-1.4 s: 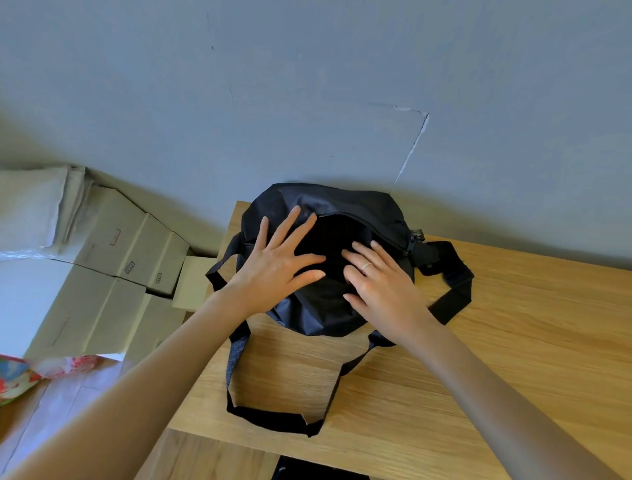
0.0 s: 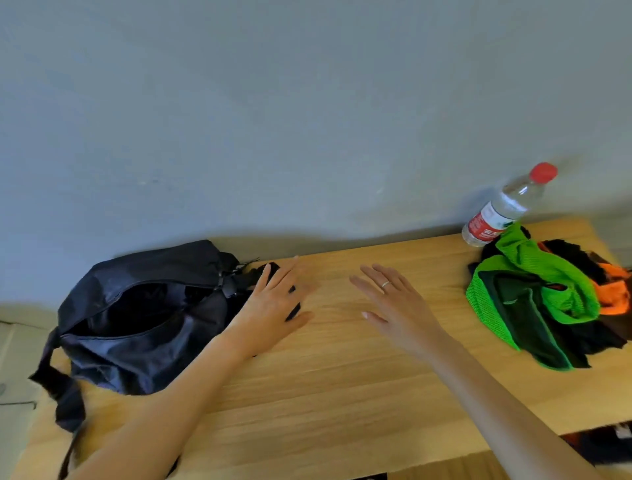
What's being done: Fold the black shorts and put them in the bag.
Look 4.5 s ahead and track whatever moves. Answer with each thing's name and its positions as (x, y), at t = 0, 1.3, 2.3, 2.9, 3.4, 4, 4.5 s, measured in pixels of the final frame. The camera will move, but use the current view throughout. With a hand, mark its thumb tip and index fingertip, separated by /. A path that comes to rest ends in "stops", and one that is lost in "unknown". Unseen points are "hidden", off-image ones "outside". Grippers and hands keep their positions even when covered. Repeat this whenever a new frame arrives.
black trousers: hidden hidden outside outside outside (440, 196) (335, 302)
black shorts: hidden hidden outside outside outside (568, 232) (441, 305)
green mesh towel: (528, 292) (506, 287) (527, 317) (539, 315) (504, 336) stops
left hand: (313, 310)/(317, 283) (536, 335)/(569, 300) outside outside outside (429, 51)/(434, 77) (335, 290)/(338, 296)
right hand: (364, 321)/(353, 280) (572, 355)/(581, 332) outside outside unknown

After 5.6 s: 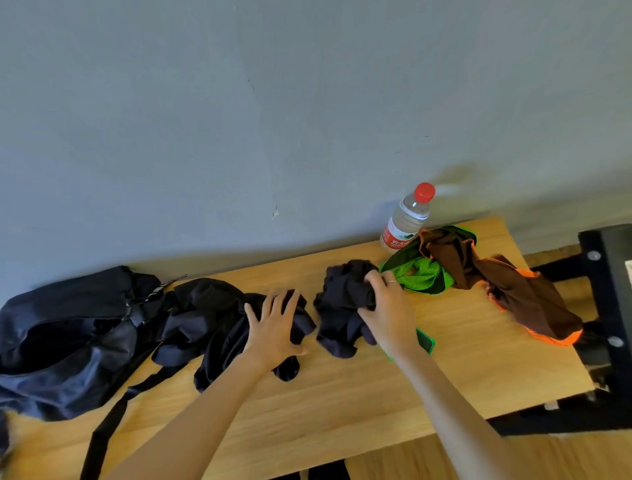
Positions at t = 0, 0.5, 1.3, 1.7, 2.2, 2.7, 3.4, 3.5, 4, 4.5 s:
black trousers: (232, 327) (244, 333) (246, 328) (266, 334) (278, 333) (284, 346) (282, 344) (280, 342) (285, 340) (287, 340)
black shorts: (346, 305) (417, 283) (436, 282) stops
left hand: (308, 344)/(295, 285) (322, 355)/(328, 307) (251, 382)/(246, 341) (282, 371)/(285, 341) (271, 381)/(270, 357) (237, 324)/(231, 314) (224, 319)/(220, 318) (214, 318)/(209, 315) (205, 328)/(200, 316) (210, 320)/(210, 317)
right hand: (360, 309)/(365, 285) (435, 300)/(447, 266) (309, 344)/(294, 309) (296, 313)/(286, 291) (303, 343)/(283, 310) (334, 314)/(339, 295) (328, 280)/(332, 277) (331, 264)/(334, 257) (332, 289)/(346, 274) (311, 258)/(320, 266)

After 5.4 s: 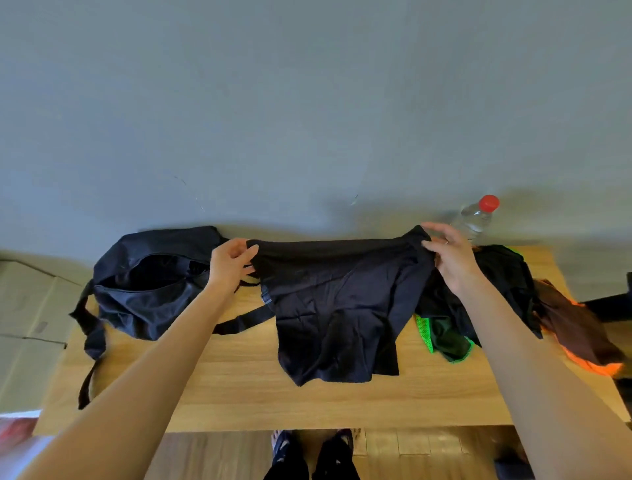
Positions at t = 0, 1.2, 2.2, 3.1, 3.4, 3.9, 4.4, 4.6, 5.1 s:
black trousers: (339, 302) (322, 297) (346, 222) (348, 381) (349, 384) (338, 337) (332, 326) (334, 326) (349, 326)
left hand: (256, 245)/(257, 244) (207, 230)/(214, 217) (186, 140)/(190, 126) (208, 418)/(216, 418) (220, 402)/(226, 399) (243, 307)/(245, 306) (270, 298)/(269, 278) (311, 330)/(314, 303) (345, 351)/(347, 307)
right hand: (422, 244)/(420, 226) (494, 247)/(492, 228) (554, 169)/(549, 170) (476, 390)/(479, 400) (467, 382)/(468, 390) (427, 306)/(426, 309) (388, 310)/(386, 291) (365, 338)/(358, 302) (371, 346)/(376, 306)

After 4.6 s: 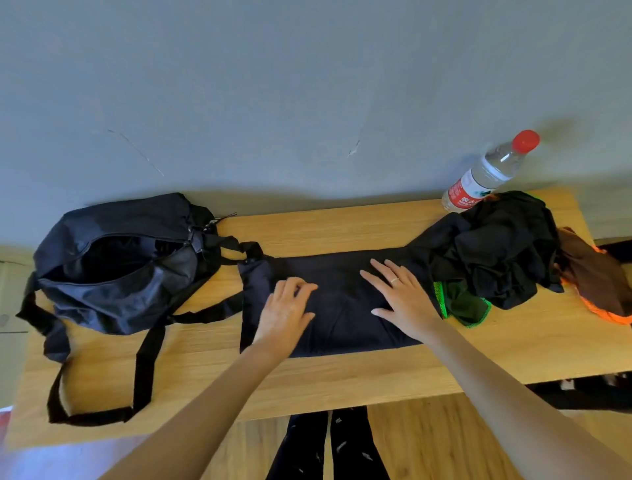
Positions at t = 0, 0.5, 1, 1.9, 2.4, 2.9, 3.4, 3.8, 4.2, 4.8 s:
black trousers: (339, 302) (354, 299) (353, 300) (354, 308) (350, 307) (354, 310) (362, 311) (360, 285) (346, 263) (343, 259)
left hand: (313, 310)/(314, 278) (352, 327)/(352, 278) (349, 310)/(334, 269) (328, 328)/(344, 297) (342, 425)/(357, 368) (339, 409)/(361, 383) (334, 366)/(344, 377) (313, 276)/(316, 287) (299, 225)/(308, 235) (309, 252)/(296, 227)
right hand: (374, 310)/(364, 271) (380, 318)/(384, 274) (382, 315)/(366, 278) (371, 322)/(357, 289) (390, 402)/(372, 356) (405, 400)/(380, 373) (413, 354)/(411, 359) (398, 261)/(396, 265) (372, 214)/(368, 225) (371, 236)/(380, 215)

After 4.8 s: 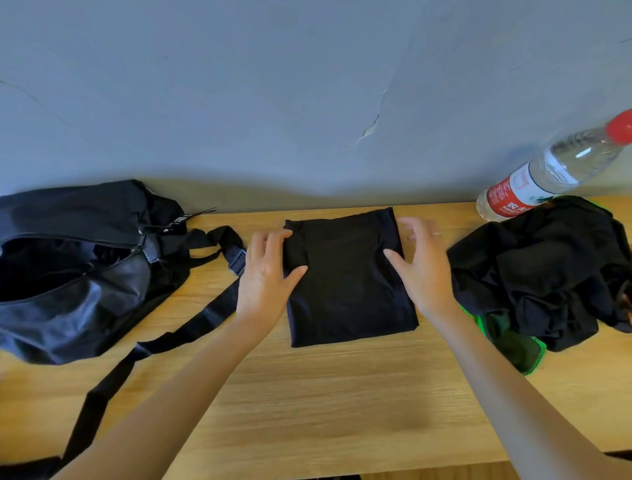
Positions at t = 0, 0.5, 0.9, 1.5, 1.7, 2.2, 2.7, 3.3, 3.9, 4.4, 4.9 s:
black trousers: (348, 277) (345, 280) (347, 281) (357, 298) (380, 343) (375, 368) (359, 307) (366, 346) (378, 370) (379, 367) (381, 365)
left hand: (302, 266)/(287, 232) (302, 350)/(312, 326) (295, 337)/(309, 325) (296, 323)/(307, 314) (298, 328)/(316, 328) (300, 324)/(312, 320) (294, 263)/(299, 257) (288, 361)/(308, 357) (311, 405)/(327, 404) (320, 368)/(307, 341) (332, 359)/(323, 354)
right hand: (386, 248)/(399, 221) (391, 337)/(383, 314) (402, 330)/(395, 318) (423, 317)/(422, 315) (456, 321)/(454, 320) (437, 312)/(430, 307) (409, 252)/(406, 246) (422, 345)/(415, 340) (442, 365)/(436, 370) (422, 336)/(427, 303) (419, 338)/(435, 325)

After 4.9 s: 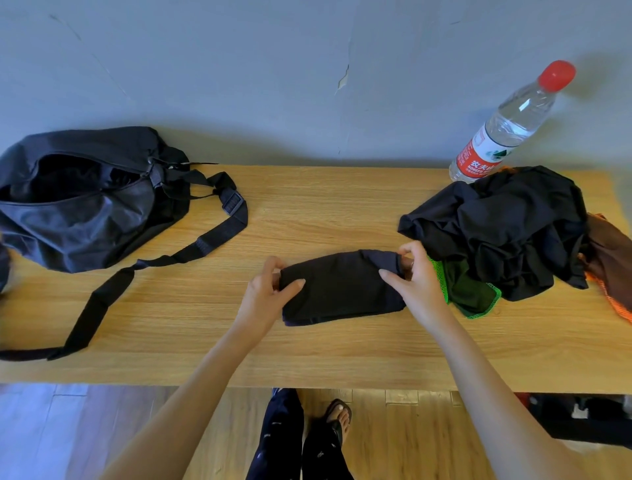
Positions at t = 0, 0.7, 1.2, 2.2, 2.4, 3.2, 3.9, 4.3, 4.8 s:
black trousers: (343, 287) (336, 260) (228, 223) (44, 168) (45, 168) (37, 171) (35, 180) (32, 180) (40, 180)
left hand: (300, 279)/(292, 272) (294, 259)/(304, 236) (188, 236)/(196, 196) (18, 196)/outside (15, 191)/outside (68, 211)/(87, 173) (61, 218)/(84, 185) (58, 216)/(86, 189) (65, 221)/(92, 192)
right hand: (379, 269)/(392, 255) (373, 268)/(366, 240) (269, 235)/(257, 189) (90, 183)/(78, 149) (90, 182)/(80, 146) (148, 185)/(133, 151) (108, 139)/(110, 123) (143, 184)/(120, 177) (143, 180)/(102, 147)

